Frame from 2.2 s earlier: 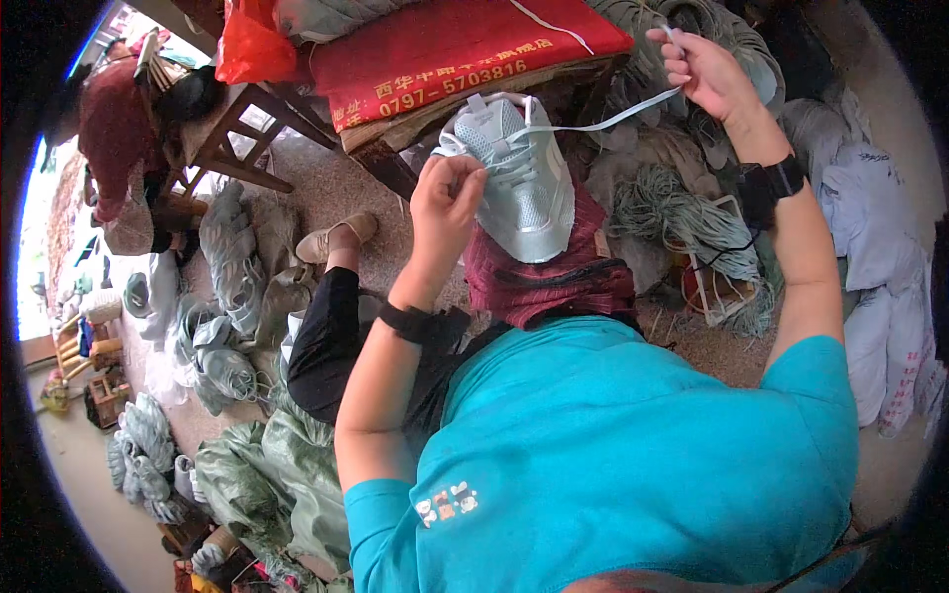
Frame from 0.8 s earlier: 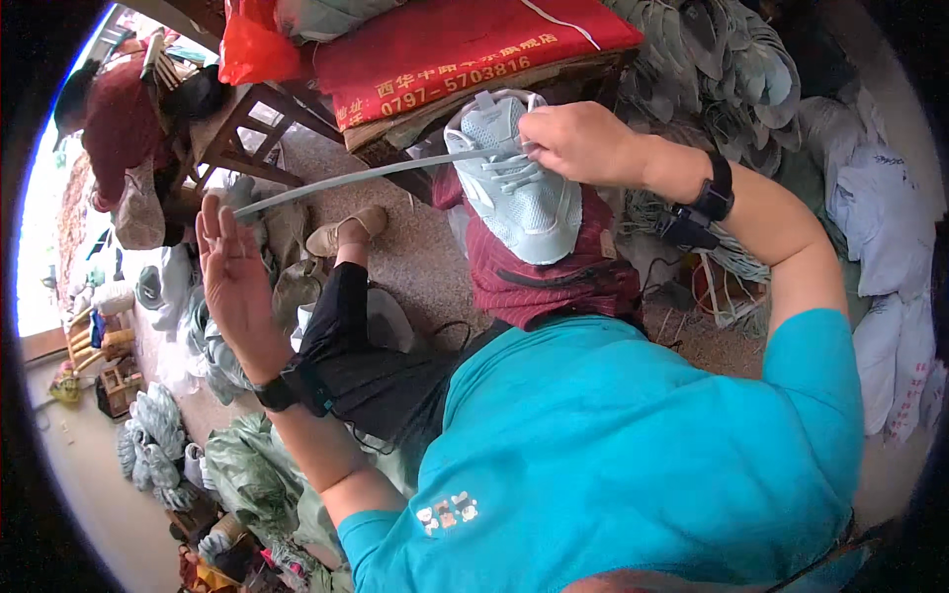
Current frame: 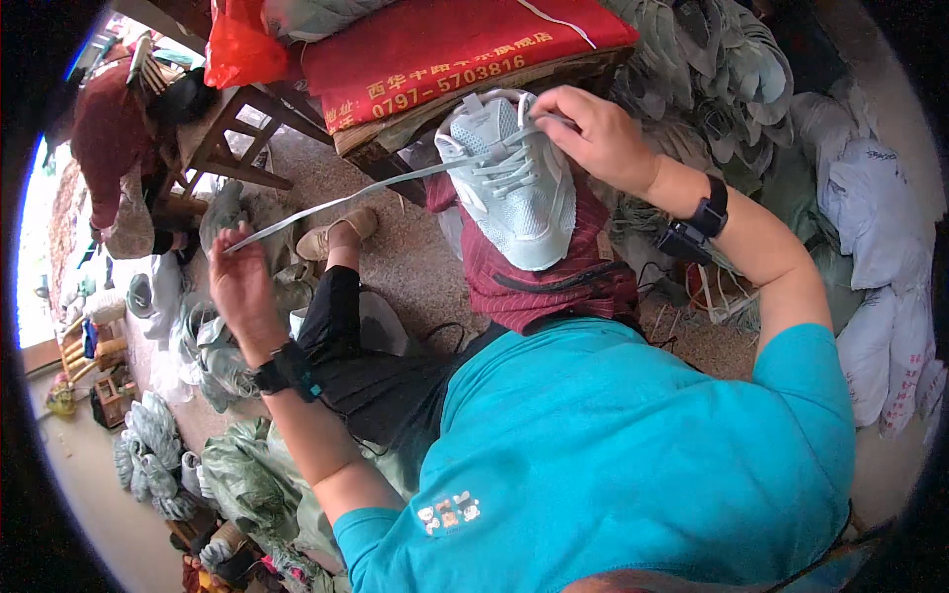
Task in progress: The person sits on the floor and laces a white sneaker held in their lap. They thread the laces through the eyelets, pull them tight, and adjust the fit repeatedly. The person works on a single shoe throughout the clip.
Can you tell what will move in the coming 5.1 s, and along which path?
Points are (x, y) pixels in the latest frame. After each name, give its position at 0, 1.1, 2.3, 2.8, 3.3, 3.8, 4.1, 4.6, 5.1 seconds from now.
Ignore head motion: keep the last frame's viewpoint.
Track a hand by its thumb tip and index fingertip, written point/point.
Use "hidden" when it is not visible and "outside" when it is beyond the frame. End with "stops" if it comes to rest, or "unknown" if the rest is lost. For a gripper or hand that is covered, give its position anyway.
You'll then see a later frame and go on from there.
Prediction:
pale flat shoelace: (423, 172) (430, 203) (500, 164) (497, 164) (501, 161) (498, 159) (503, 161) (498, 163) (497, 167)
left hand: (212, 244)/(220, 237) (228, 322)/(239, 314) (462, 169)/(449, 176) (457, 167)/(448, 168) (447, 175)/(442, 146) (461, 156)/(451, 159) (464, 142)/(464, 153) (449, 166)/(448, 145) (445, 91)/(462, 113)
right hand: (545, 126)/(541, 110) (543, 139)/(541, 132) (530, 144)/(523, 138) (522, 137)/(515, 126) (551, 126)/(534, 110) (536, 134)/(542, 119) (504, 112)/(520, 125) (450, 93)/(452, 114) (468, 88)/(453, 99)

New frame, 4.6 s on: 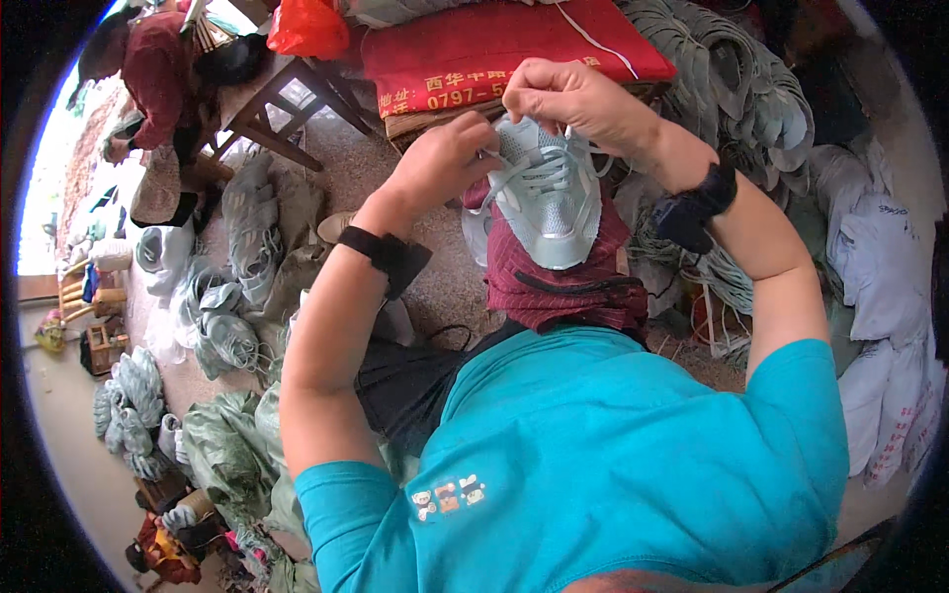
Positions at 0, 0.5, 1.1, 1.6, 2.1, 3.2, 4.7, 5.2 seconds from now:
pale mint sneaker upper: (547, 188) (554, 186) (554, 186) (554, 186) (548, 186) (548, 188) (563, 213) (562, 201)
pale mint sneaker upper: hidden hidden hidden hidden hidden hidden (486, 239) (413, 266)
left hand: (493, 165)/(495, 145) (509, 92)/(518, 115) (517, 110)/(515, 103) (424, 107)/(441, 108) (471, 163)/(477, 169) (491, 152)/(484, 137) (510, 271)/(503, 262) (432, 229)/(425, 232)
right hand: (514, 94)/(511, 114) (534, 92)/(519, 99) (513, 86)/(497, 79) (604, 59)/(584, 50) (582, 128)/(580, 129) (577, 132)/(571, 125) (543, 117)/(541, 119) (548, 102)/(541, 109)

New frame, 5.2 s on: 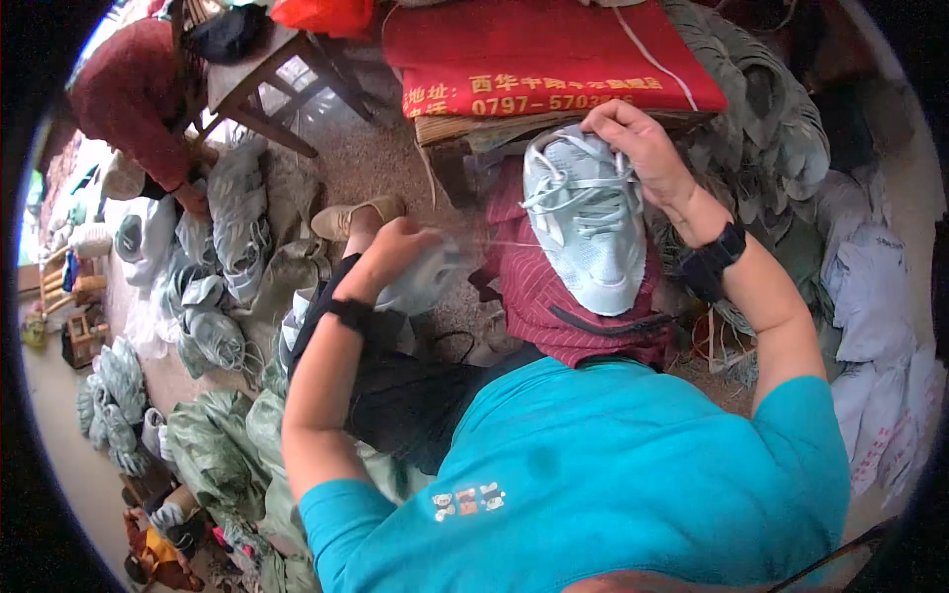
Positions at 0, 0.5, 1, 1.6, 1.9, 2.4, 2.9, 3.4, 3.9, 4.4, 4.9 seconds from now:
pale mint sneaker upper: (587, 219) (603, 308) (603, 308) (603, 308) (603, 308) hidden hidden hidden hidden hidden hidden
pale mint sneaker upper: (420, 279) (448, 286) (589, 185) (589, 201) (582, 208) (552, 206) (549, 208) (580, 207) (597, 207) stops
pale flat shoelace: hidden hidden hidden hidden hidden hidden hidden (706, 222) (675, 246) (671, 242) (610, 240)
left hand: (442, 240)/(432, 241) (371, 249)/(393, 197) (489, 69)/(534, 81) (582, 131)/(543, 106) (557, 142)/(524, 127) (523, 141)/(497, 127) (518, 145)/(492, 128) (551, 174)/(517, 130) (614, 290)/(622, 294) (602, 290)/(603, 290) (598, 241)/(593, 234)
right hand: (596, 121)/(587, 126) (553, 341)/(497, 297) (659, 188)/(624, 165) (598, 138)/(605, 103) (606, 158)/(611, 113) (675, 241)/(683, 234) (711, 243)/(714, 244) (707, 210)/(707, 214) (737, 216)/(735, 213) (754, 189)/(751, 170) (630, 239)/(624, 230)

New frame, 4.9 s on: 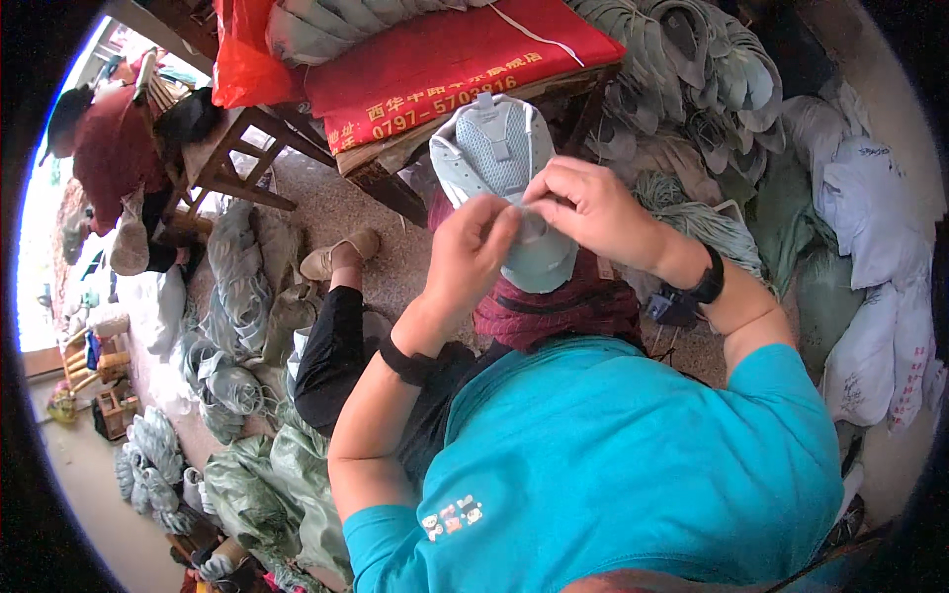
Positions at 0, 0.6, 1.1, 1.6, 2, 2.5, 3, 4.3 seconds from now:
pale flat shoelace: (526, 212) (528, 192) (526, 196) (525, 193) (520, 194) (522, 192) (512, 198) (502, 197)
left hand: (515, 216)/(513, 212) (515, 223)/(510, 198) (512, 224)/(510, 191) (512, 228)/(512, 194) (511, 224)/(503, 190) (516, 229)/(512, 194) (511, 219)/(500, 198) (328, 250)/(322, 231)
right hand: (543, 206)/(534, 199) (541, 195)/(550, 186) (540, 203)/(547, 195) (540, 195)/(540, 191) (532, 194)/(538, 188) (535, 194)/(538, 188) (527, 191)/(533, 184) (641, 181)/(633, 178)

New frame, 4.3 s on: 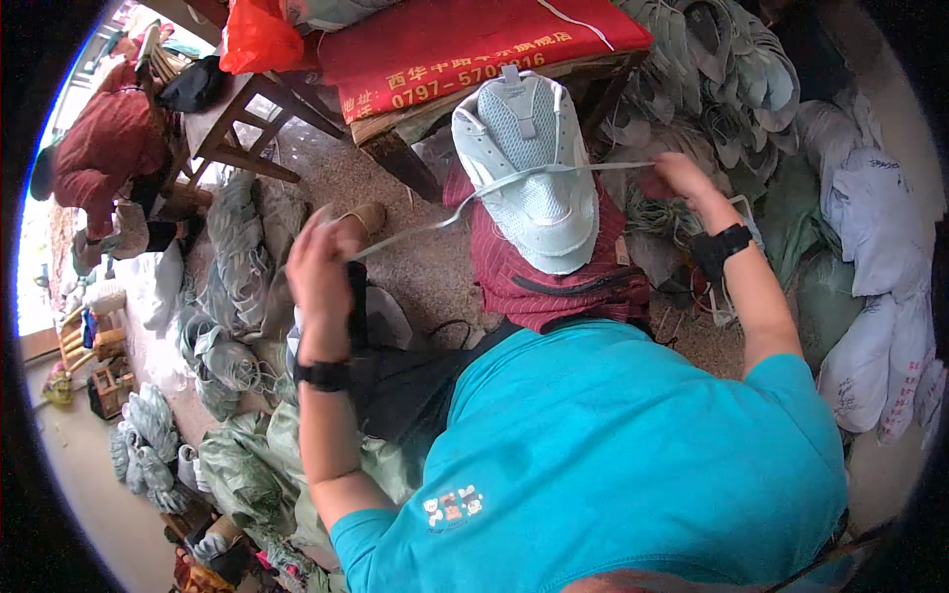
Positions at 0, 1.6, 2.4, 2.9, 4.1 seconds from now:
pale flat shoelace: (516, 175) (534, 170) (548, 171) (542, 172) hidden
left hand: (333, 224)/(327, 205) (506, 182)/(495, 174) (499, 190)/(495, 163) (506, 178)/(492, 169) (551, 156)/(544, 150)
right hand: (654, 168)/(645, 165) (568, 160)/(573, 161) (570, 160)/(540, 139) (563, 168)/(550, 141) (572, 148)/(580, 134)

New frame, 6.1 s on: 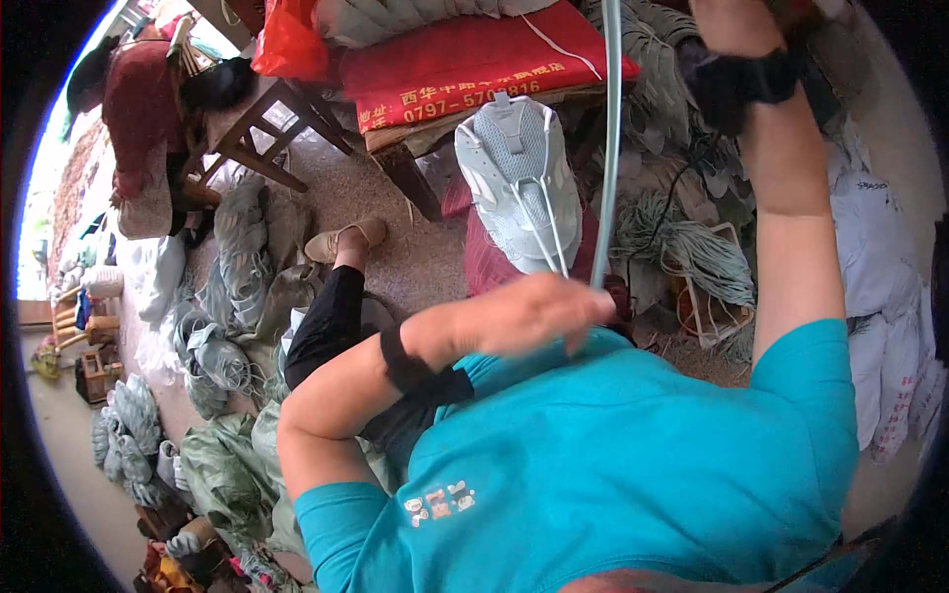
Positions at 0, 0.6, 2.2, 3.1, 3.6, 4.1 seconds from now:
pale flat shoelace: (571, 267) (509, 172) (514, 180) stops
left hand: (602, 306)/(579, 339) (441, 60)/(487, 118) (272, 242)/(283, 236) (482, 191)/(486, 210) (491, 180)/(476, 190) (469, 191)/(477, 161)

